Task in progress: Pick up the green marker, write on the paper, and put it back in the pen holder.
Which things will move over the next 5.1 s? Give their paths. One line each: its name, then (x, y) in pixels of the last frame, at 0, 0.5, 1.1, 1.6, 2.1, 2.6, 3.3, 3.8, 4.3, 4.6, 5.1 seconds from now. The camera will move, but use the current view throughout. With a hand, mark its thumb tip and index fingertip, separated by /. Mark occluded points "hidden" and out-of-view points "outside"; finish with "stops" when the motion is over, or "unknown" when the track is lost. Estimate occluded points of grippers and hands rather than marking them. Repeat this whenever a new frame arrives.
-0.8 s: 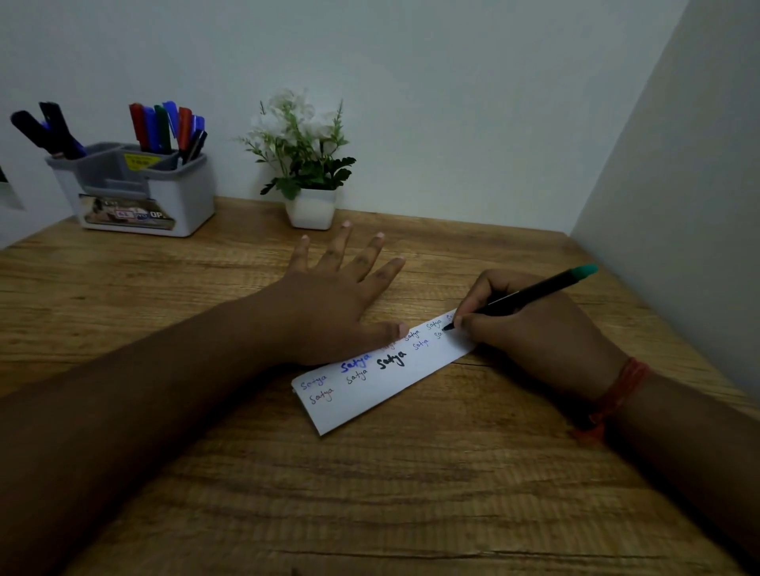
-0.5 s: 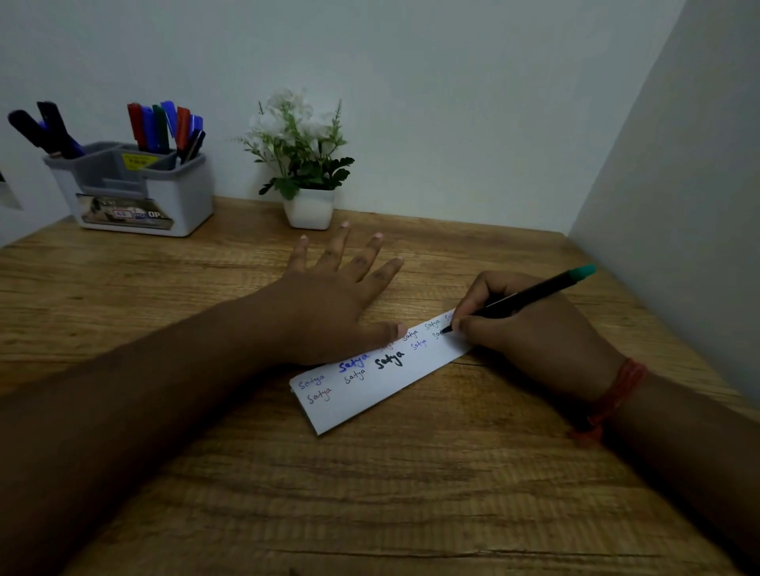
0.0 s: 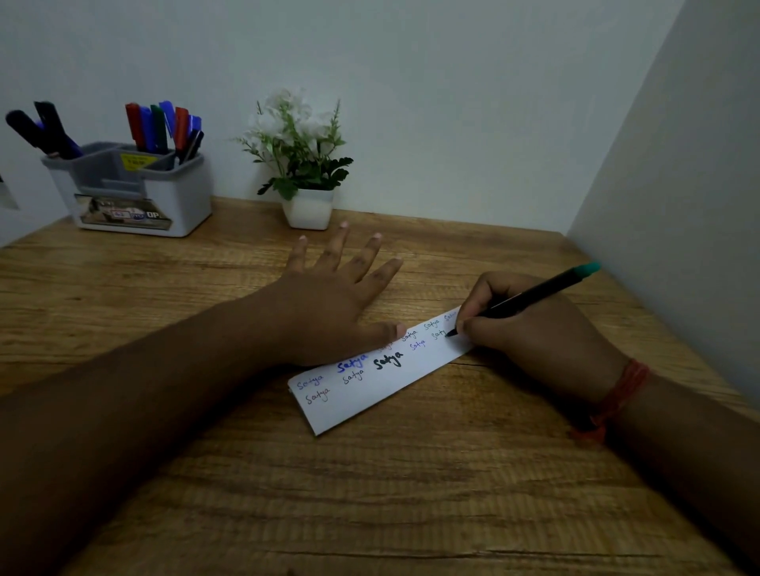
green marker with black barrel: (526, 297) (524, 292) (556, 261) (499, 270) (496, 249) (488, 258) (470, 262) (454, 212) (172, 142) (80, 122) (73, 97)
green marker cap: hidden hidden hidden (344, 283) (367, 262) (378, 270) (403, 280) (410, 268) hidden hidden hidden
left hand: (402, 330)/(400, 255) (402, 330)/(401, 255) (398, 298)/(395, 232) (349, 293)/(355, 274) (353, 263)/(368, 261) (367, 272)/(383, 268) (384, 281)/(400, 279) (359, 264)/(360, 210) (106, 256)/(123, 186) (78, 262)/(79, 194) (79, 264)/(89, 201)
right hand: (463, 322)/(463, 323) (465, 316)/(465, 318) (478, 266)/(484, 263) (444, 274)/(436, 263) (457, 252)/(446, 243) (450, 263)/(440, 258) (428, 274)/(429, 271) (433, 211)/(427, 223) (211, 171)/(218, 173) (121, 104)/(132, 113) (100, 100)/(72, 78)

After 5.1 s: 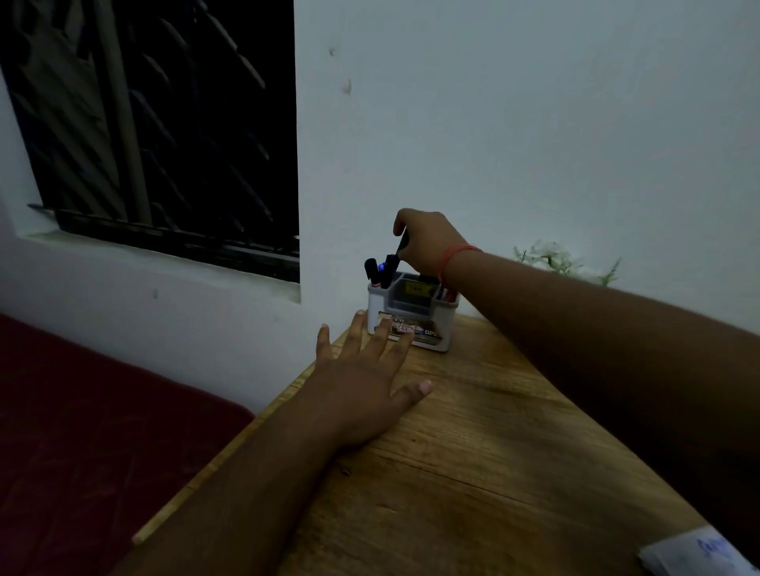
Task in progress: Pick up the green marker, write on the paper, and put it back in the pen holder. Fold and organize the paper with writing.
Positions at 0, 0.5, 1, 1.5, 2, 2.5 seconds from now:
green marker with black barrel: (400, 248) (381, 272) hidden hidden hidden hidden
folded white paper strip with writing: (703, 557) (703, 557) (703, 557) (713, 539) (702, 476) (701, 475)
left hand: (427, 383)/(412, 326) (430, 383)/(415, 324) (593, 440)/(560, 357) (693, 460)/(634, 383) (654, 478)/(629, 412) (638, 465)/(613, 420)
right hand: (413, 249)/(399, 235) (450, 285)/(441, 257) (668, 436)/(656, 397) outside outside outside

